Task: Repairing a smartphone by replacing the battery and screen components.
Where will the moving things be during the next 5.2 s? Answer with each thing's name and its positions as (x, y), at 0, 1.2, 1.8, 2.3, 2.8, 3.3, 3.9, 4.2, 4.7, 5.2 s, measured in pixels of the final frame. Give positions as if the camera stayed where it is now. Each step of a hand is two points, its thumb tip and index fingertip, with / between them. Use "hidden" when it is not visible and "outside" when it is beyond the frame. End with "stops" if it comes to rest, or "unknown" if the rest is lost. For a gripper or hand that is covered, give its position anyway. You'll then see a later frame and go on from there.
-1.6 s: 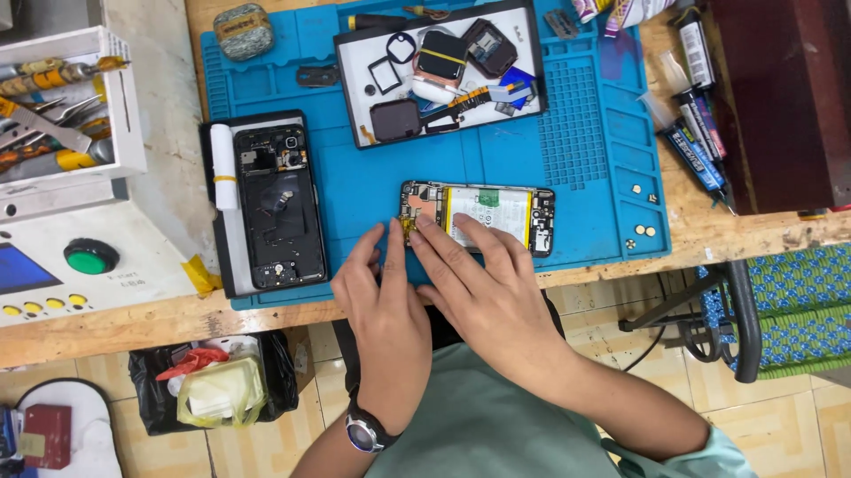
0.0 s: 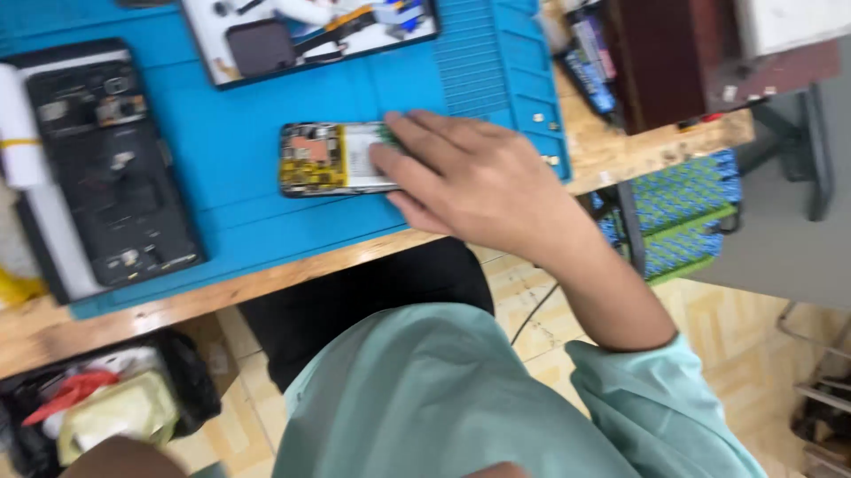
opened smartphone with black screen and exposed battery: (379, 158) (366, 187) (361, 181) (358, 178) (358, 178) (366, 170) (375, 163) (378, 161) (381, 156) (378, 154)
thin metal razor blade: hidden hidden hidden outside (415, 294) (455, 145) hidden hidden hidden hidden
right hand: (391, 188)/(380, 147) outside outside outside (450, 306)/(422, 277) (469, 154)/(466, 147) (422, 112)/(420, 103) (421, 109)/(415, 103) stops

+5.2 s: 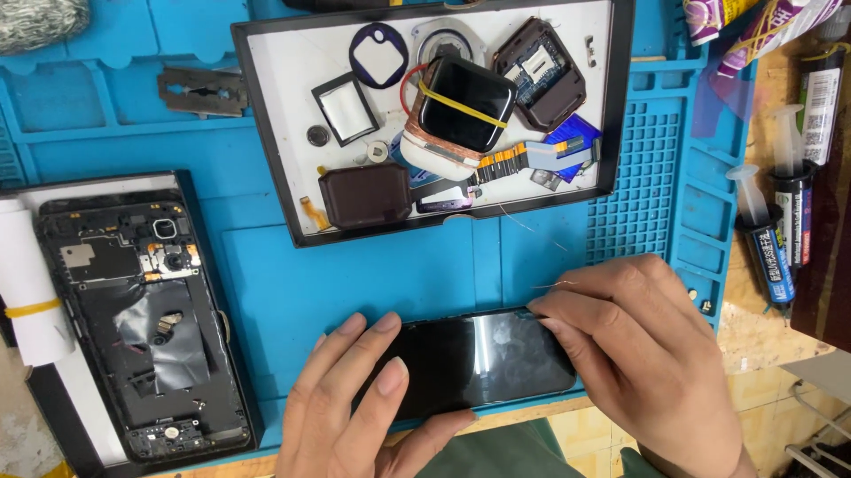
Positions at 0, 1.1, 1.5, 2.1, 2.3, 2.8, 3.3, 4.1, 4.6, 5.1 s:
opened smartphone with black screen and exposed battery: (472, 362) (465, 362) (458, 360) (455, 360) (452, 356) (435, 360) (463, 366) (486, 425) (487, 385) (469, 373)
thin metal razor blade: hidden (524, 316) (515, 310) (515, 314) (510, 314) (476, 321) (484, 314) (518, 416) (521, 377) (523, 344)
left hand: (471, 417)/(396, 357) (464, 432)/(380, 373) (391, 417)/(399, 371) (382, 414)/(395, 362) (412, 417)/(402, 379) (459, 415)/(377, 368) (458, 413)/(420, 332) (465, 447)/(464, 402) (465, 437)/(436, 363) (457, 425)/(440, 375)
right hand: (550, 317)/(542, 302) (537, 316)/(528, 314) (522, 306)/(515, 308) (525, 312)/(514, 307) (521, 311)/(512, 306) (489, 317)/(481, 314) (492, 322)/(491, 311) (544, 428)/(533, 405) (531, 338)/(518, 314) (539, 353)/(529, 336)

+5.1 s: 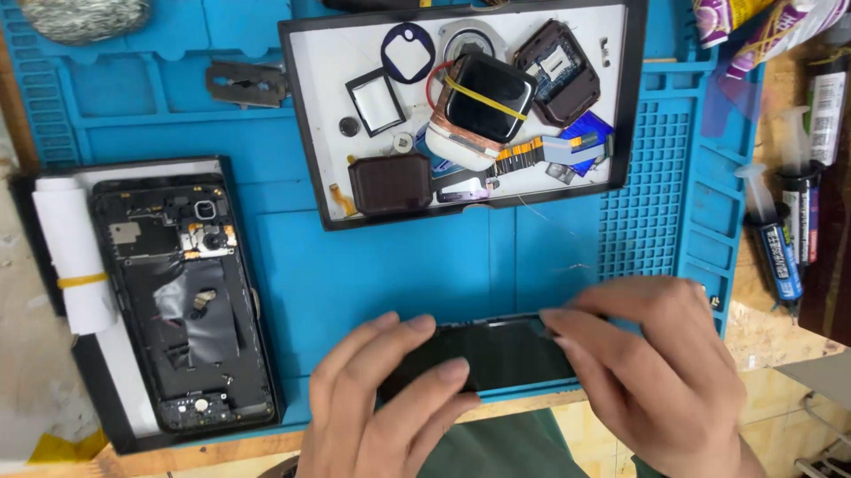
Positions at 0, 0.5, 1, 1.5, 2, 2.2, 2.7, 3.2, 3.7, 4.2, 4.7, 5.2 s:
opened smartphone with black screen and exposed battery: (489, 356) (497, 367) (498, 369) (496, 364) (461, 338) (463, 338) (482, 346) (490, 396) (487, 402) (494, 398) (496, 397) (489, 415)
thin metal razor blade: (544, 328) (551, 377) (553, 377) (547, 368) (520, 302) (520, 302) (530, 313) (540, 325) stops
small needle-tip squeeze bottle of yellow liquid: hidden hidden hidden hidden hidden hidden hidden outside (647, 425) (591, 391) (670, 411) outside
left hand: (476, 407)/(461, 357) (464, 417)/(436, 373) (464, 423)/(434, 374) (462, 428)/(448, 382) (451, 372)/(450, 388) (459, 376)/(453, 387) (466, 402)/(427, 398) (462, 439)/(423, 419) (462, 440)/(417, 421) (470, 441)/(425, 422) (467, 439)/(427, 420) (462, 454)/(431, 453)
right hand: (559, 337)/(549, 321) (555, 376)/(555, 356) (546, 395)/(550, 352) (538, 367)/(546, 346) (531, 306)/(524, 295) (533, 307)/(525, 295) (637, 322)/(613, 282) outside (614, 454)/(655, 400) (572, 418)/(593, 388) (645, 432)/(678, 385) outside

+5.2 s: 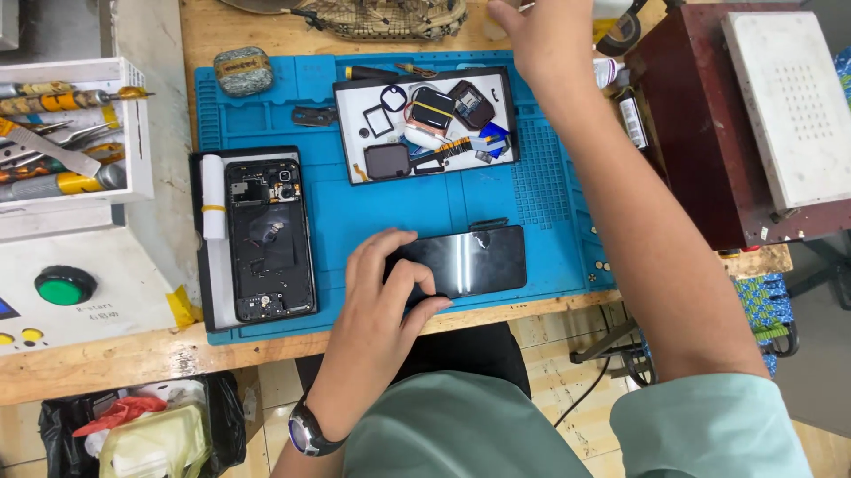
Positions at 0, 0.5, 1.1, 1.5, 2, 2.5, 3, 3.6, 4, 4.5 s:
opened smartphone with black screen and exposed battery: (457, 263) (473, 261) (479, 261) (479, 270) (482, 274) (485, 277) stops
thin metal razor blade: (488, 223) (512, 250) (518, 263) (522, 266) hidden hidden hidden (522, 289) (523, 293) (525, 300)
left hand: (445, 298)/(424, 291) (444, 291)/(461, 284) (457, 299)/(478, 271) (451, 305)/(484, 283) (452, 305)/(489, 288) (454, 309)/(493, 295) (488, 308)/(499, 298) (493, 306)/(490, 297) (498, 308)/(502, 297) (502, 309)/(504, 298)
right hand: (496, 6)/outside (515, 251)/(512, 231) (527, 253)/(522, 245) (530, 255)/(523, 249) (532, 261)/(526, 254) (537, 261)/(527, 256) (538, 270)/(529, 264) (538, 276)/(528, 269) (534, 280)/(526, 270) (538, 288)/(527, 273)

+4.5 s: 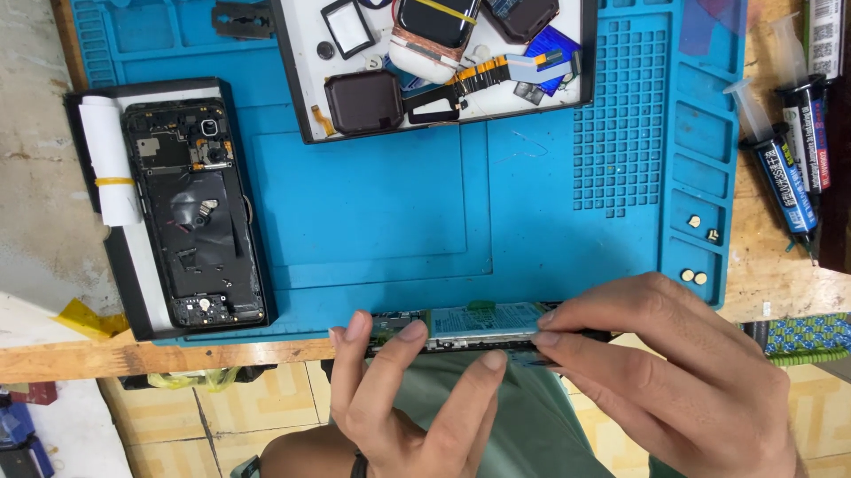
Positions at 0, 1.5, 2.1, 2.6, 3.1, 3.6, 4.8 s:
opened smartphone with black screen and exposed battery: (479, 328) (481, 324) (492, 333) (478, 353) (474, 335) stops
thin metal razor blade: (535, 361) (629, 269) outside (589, 38) stops
small needle-tip squeeze bottle of yellow liquid: hidden hidden hidden hidden (800, 299) (593, 429) (592, 433)
left hand: (497, 366)/(500, 359) (497, 368)/(499, 354) (494, 370)/(500, 355) (502, 377)/(482, 383) (475, 380)/(484, 358) (480, 372)/(482, 356) (483, 382)/(484, 358)
right hand: (554, 369)/(538, 344) (649, 266)/(655, 256) outside outside (770, 450)/(791, 213) (557, 454)/(540, 339) (558, 455)/(530, 338)

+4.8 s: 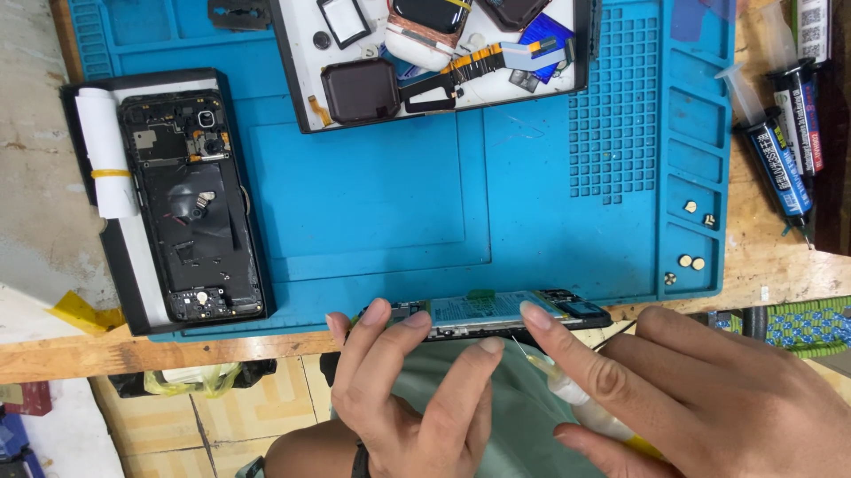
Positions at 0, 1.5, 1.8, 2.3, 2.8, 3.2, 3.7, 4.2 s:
small needle-tip squeeze bottle of yellow liquid: (601, 417) (530, 155) stops
left hand: (493, 364)/(493, 341) (483, 366)/(490, 345) (468, 356)/(483, 343) (471, 355)/(488, 350) (470, 357)/(484, 348) (465, 350)/(482, 345) (470, 340)/(482, 341) (471, 342)/(478, 342)
right hand: (568, 439)/(538, 321) (517, 372)/(519, 371) (527, 357)/(535, 360) (543, 350)/(561, 357) (529, 344)/(534, 353) (513, 353)/(524, 351) (507, 369)/(515, 349) (506, 368)/(518, 340)

